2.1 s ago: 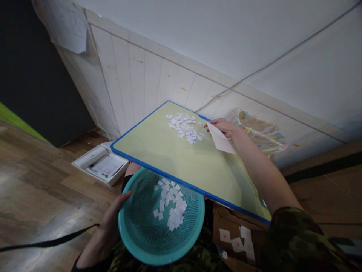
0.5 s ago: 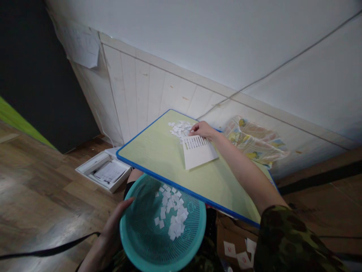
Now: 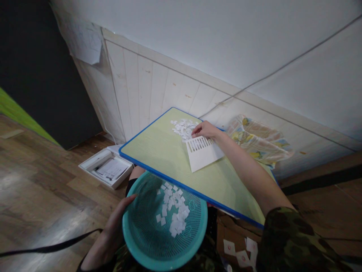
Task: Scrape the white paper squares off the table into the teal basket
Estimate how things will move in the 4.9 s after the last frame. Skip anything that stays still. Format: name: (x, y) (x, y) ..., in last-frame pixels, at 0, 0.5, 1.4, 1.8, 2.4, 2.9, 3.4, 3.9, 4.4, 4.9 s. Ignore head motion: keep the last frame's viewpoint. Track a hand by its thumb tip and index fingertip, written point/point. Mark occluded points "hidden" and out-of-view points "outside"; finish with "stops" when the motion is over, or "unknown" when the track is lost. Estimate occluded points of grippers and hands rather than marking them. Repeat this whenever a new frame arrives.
white slotted plastic scraper: (204, 153) (193, 151) (212, 137) (207, 139) (224, 153) (222, 151) (225, 161) (226, 171) (220, 171) (229, 153)
teal plastic basket: (165, 220) (164, 220) (168, 221) (172, 223) (176, 226) (180, 224) (180, 222) (185, 221) (184, 223) (182, 222)
white paper square: hidden hidden hidden hidden hidden hidden (199, 171) (194, 187) hidden hidden
left hand: (140, 196)/(143, 194) (138, 196)/(145, 191) (144, 196)/(149, 192) (145, 196)/(147, 199) (150, 197)/(150, 201) (152, 199)/(151, 205) (151, 199)/(157, 202) stops
right hand: (192, 138)/(192, 135) (184, 137)/(185, 134) (229, 112)/(226, 119) (211, 130)/(215, 129) (224, 146)/(225, 140) (225, 142)/(224, 136) (223, 151)/(221, 145) (223, 161)/(222, 154) (219, 161)/(217, 153) (232, 143)/(232, 138)

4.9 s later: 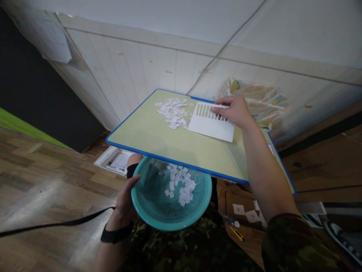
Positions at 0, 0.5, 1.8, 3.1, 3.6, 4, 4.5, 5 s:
white slotted plastic scraper: (213, 122) (212, 124) (204, 141) (195, 125) (197, 127) (203, 127) (211, 129) (195, 132)
white paper square: hidden hidden hidden hidden (167, 140) (176, 143) stops
right hand: (213, 110)/(214, 106) (210, 112)/(212, 109) (197, 130)/(199, 127) (195, 114)/(195, 110) (194, 116)/(196, 112) (198, 116)/(200, 113) (205, 117)/(207, 114) (190, 121)/(192, 117)

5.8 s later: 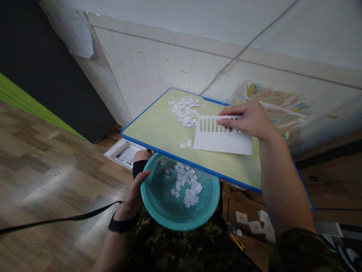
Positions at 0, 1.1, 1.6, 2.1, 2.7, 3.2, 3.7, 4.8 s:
white slotted plastic scraper: (223, 135) (229, 133) (227, 128) (222, 134) (225, 131) (229, 129) (221, 134) (215, 144)
white paper square: hidden (196, 146) (199, 138) (189, 149) (191, 146) (191, 146) (194, 150) (186, 163)
right hand: (217, 122)/(217, 120) (224, 119)/(224, 116) (223, 114)/(224, 111) (216, 121)/(217, 119) (221, 117)/(222, 115) (226, 116)/(226, 113) (215, 121)/(216, 119) (208, 130)/(209, 128)

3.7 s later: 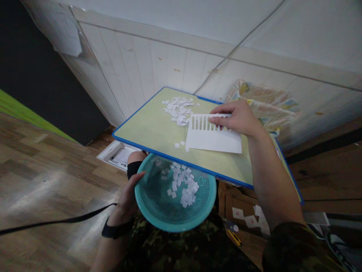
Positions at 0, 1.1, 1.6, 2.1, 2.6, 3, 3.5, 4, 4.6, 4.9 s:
white slotted plastic scraper: (214, 133) (209, 143) (210, 132) (207, 140) (205, 132) (204, 140) (218, 126) (208, 121) (201, 126) (199, 129)
white paper square: (177, 145) (177, 145) (177, 145) (177, 145) (177, 146) (175, 158) hidden hidden hidden hidden
white paper square: (182, 143) hidden (182, 146) (179, 160) hidden hidden hidden hidden hidden hidden
white paper square: (187, 150) (179, 163) hidden hidden hidden hidden hidden hidden hidden hidden
right hand: (208, 120)/(210, 118) (201, 129)/(202, 127) (207, 119)/(208, 116) (200, 128)/(201, 125) (202, 119)/(204, 117) (198, 127)/(200, 124) (216, 112)/(218, 108) (215, 107)/(216, 104) (204, 113)/(205, 109) (200, 117)/(202, 114)

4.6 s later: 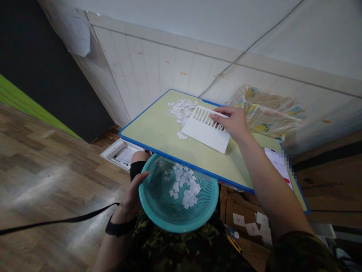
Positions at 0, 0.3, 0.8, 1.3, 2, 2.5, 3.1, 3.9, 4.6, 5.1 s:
white slotted plastic scraper: (207, 128) (205, 132) (204, 135) (206, 141) (207, 142) (209, 138) (208, 142) (209, 142) (210, 136) (210, 141)
white paper square: (182, 137) (178, 140) (177, 145) (178, 146) (178, 146) (178, 146) (178, 146) (179, 158) (182, 146) (179, 158)
right hand: (210, 116)/(212, 112) (206, 119)/(208, 117) (203, 122)/(206, 118) (203, 129)/(204, 125) (204, 129)/(204, 125) (205, 125)/(207, 122) (202, 129)/(205, 126) (203, 130)/(205, 125) (207, 122)/(209, 120) (205, 128)/(206, 125)

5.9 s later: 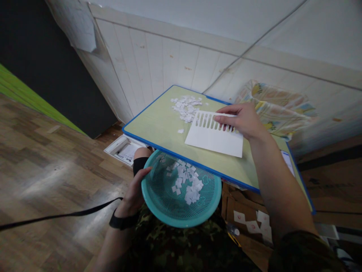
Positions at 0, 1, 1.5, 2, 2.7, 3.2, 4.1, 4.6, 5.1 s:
white slotted plastic scraper: (215, 134) (209, 135) (213, 136) (219, 139) (222, 139) (225, 138) (223, 131) (222, 133) (221, 135)
white paper square: hidden (179, 139) (182, 146) (186, 153) (192, 157) (191, 156) (192, 143) (190, 145) (189, 146)
right hand: (213, 119)/(215, 116) (209, 120)/(212, 117) (210, 122)/(213, 119) (212, 124)/(214, 123) (215, 124)/(217, 123) (217, 124)/(219, 122) (220, 117)/(222, 115) (219, 118)/(221, 116) (217, 119)/(219, 117)

